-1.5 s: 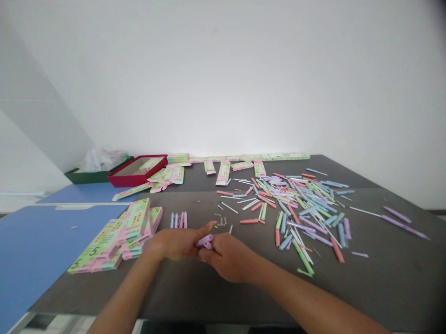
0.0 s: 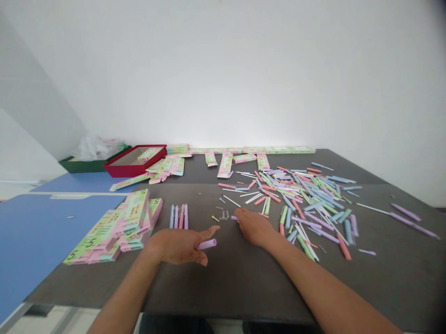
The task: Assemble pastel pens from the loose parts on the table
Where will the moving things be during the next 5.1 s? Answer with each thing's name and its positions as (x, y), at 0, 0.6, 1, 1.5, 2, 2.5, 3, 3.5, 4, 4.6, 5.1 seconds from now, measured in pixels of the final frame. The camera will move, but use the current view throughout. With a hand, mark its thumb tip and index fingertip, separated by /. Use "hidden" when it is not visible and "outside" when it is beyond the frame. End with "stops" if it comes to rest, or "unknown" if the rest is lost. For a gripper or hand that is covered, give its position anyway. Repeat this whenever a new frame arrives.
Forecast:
purple pen grip section: (234, 218) (233, 226) (235, 218) (232, 225) (224, 238) (224, 234) (227, 237) (231, 230) (235, 224) (237, 213) (248, 201)
small thin purple pen plunger: hidden hidden hidden (223, 234) hidden hidden hidden (222, 237) hidden hidden (240, 212)
left hand: (204, 262)/(216, 226) (204, 265)/(216, 231) (204, 266)/(217, 234) (204, 261)/(218, 235) (208, 264)/(212, 252) (208, 264)/(208, 257) (206, 266)/(203, 262) (206, 267)/(209, 257) (206, 268)/(218, 241) (206, 270)/(217, 245) (203, 271)/(218, 253)
right hand: (242, 221)/(238, 219) (235, 232)/(235, 226) (237, 222)/(236, 220) (230, 233)/(232, 234) (227, 243)/(221, 242) (223, 241)/(219, 238) (226, 242)/(223, 241) (228, 237)/(226, 238) (244, 229)/(239, 226) (234, 220)/(234, 223) (240, 206)/(238, 206)

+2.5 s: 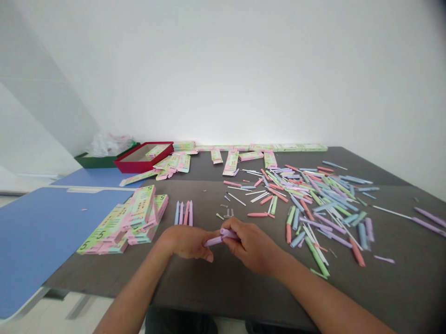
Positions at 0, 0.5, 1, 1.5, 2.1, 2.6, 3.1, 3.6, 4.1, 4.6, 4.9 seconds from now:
purple pen grip section: (228, 233) (230, 236) (234, 229) (239, 223) (241, 211) (253, 200) (253, 201) (256, 200) stops
small thin purple pen plunger: hidden hidden (225, 235) hidden hidden (245, 211) (244, 211) (245, 209) stops
left hand: (211, 262)/(211, 255) (209, 263)/(206, 259) (209, 264)/(213, 254) (208, 266)/(222, 239) (209, 267)/(221, 243) (206, 268)/(221, 251) (205, 268)/(221, 252) (202, 265)/(222, 251) (202, 265)/(222, 251) (202, 264)/(221, 255) (201, 265)/(220, 258)
right hand: (226, 240)/(222, 237) (229, 241)/(227, 239) (231, 235)/(229, 236) (248, 228)/(243, 225) (238, 219)/(238, 221) (245, 205)/(243, 204) (243, 207)/(241, 204) (246, 207)/(246, 203) stops

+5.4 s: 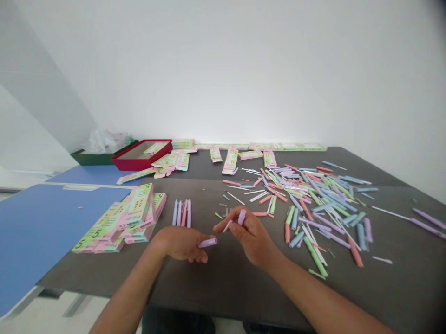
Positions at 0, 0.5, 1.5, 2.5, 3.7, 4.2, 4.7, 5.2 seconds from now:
purple pen grip section: (242, 217) (233, 228) (230, 229) (226, 232) (226, 223) (263, 209) (283, 201) hidden
small thin purple pen plunger: (227, 226) (219, 237) (217, 242) hidden hidden hidden hidden hidden
left hand: (201, 261)/(206, 261) (200, 262)/(211, 250) (198, 262)/(200, 266) (213, 267)/(212, 256) unknown
right hand: (230, 222)/(229, 222) (220, 235)/(219, 236) (221, 235)/(215, 233) (215, 241)/(213, 241) (226, 226)/(216, 224) (276, 194)/(277, 195) (282, 204)/(279, 201) (263, 200)/(270, 199)

